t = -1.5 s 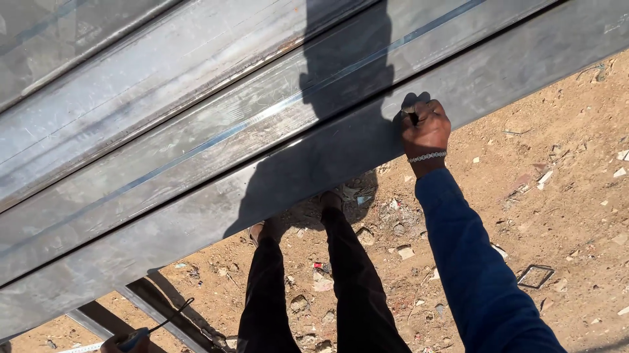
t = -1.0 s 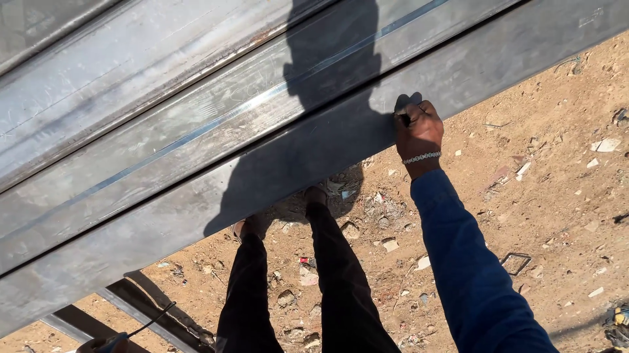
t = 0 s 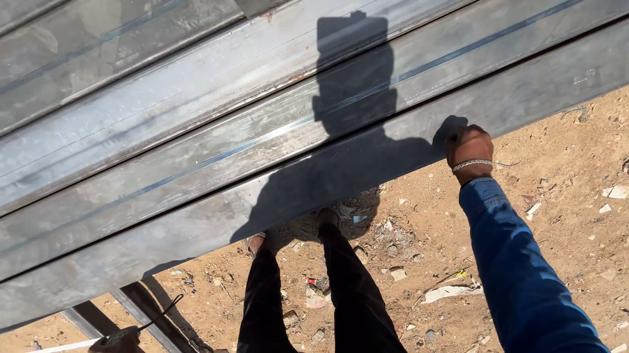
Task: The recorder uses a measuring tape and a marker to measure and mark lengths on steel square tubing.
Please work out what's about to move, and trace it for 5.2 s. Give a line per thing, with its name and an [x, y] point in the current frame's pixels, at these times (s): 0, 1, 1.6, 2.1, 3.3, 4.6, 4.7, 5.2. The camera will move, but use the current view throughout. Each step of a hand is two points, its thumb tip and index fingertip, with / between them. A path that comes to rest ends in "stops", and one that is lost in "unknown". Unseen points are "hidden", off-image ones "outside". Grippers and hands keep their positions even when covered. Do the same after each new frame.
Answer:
blue measuring tape with white blade: [120, 339] [181, 288] [281, 202] [312, 199] [323, 154] [328, 109] [323, 111] [316, 115]
small marker: [373, 161] [237, 232] hidden hidden hidden hidden hidden hidden
left hand: [139, 326]/[122, 331] [194, 294]/[164, 284] [227, 299]/[213, 279] [215, 303]/[209, 294] [115, 190]/[133, 183] [134, 157]/[154, 160] [133, 156]/[151, 158] [138, 150]/[150, 156]
right hand: [447, 136]/[453, 136] [232, 241]/[234, 238] [245, 205]/[258, 200] [273, 192]/[290, 189] [287, 149]/[299, 152] [300, 104]/[306, 98] [295, 102]/[306, 97] [291, 104]/[303, 99]

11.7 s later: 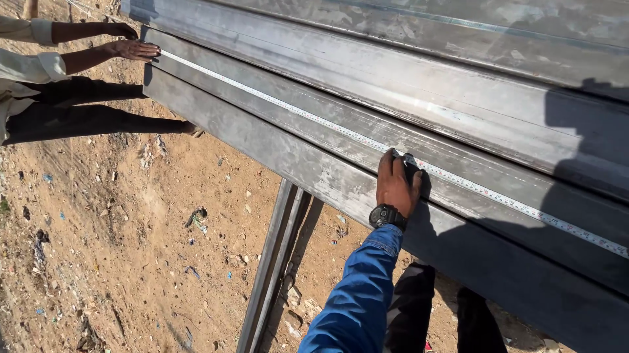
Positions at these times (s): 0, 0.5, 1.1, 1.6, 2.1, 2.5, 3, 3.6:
blue measuring tape with white blade: hidden outside outside outside outside [628, 297] outside outside
left hand: [416, 172]/[397, 156] [415, 188]/[412, 169] [438, 190]/[445, 178] [445, 194]/[448, 181] [446, 193]/[449, 181] [440, 187]/[433, 172] [388, 159]/[357, 148] [390, 164]/[366, 158]
right hand: [588, 239]/[605, 249] [618, 273]/outside [621, 268]/outside [626, 269]/outside [625, 268]/outside [614, 265]/outside [626, 273]/outside [627, 272]/outside

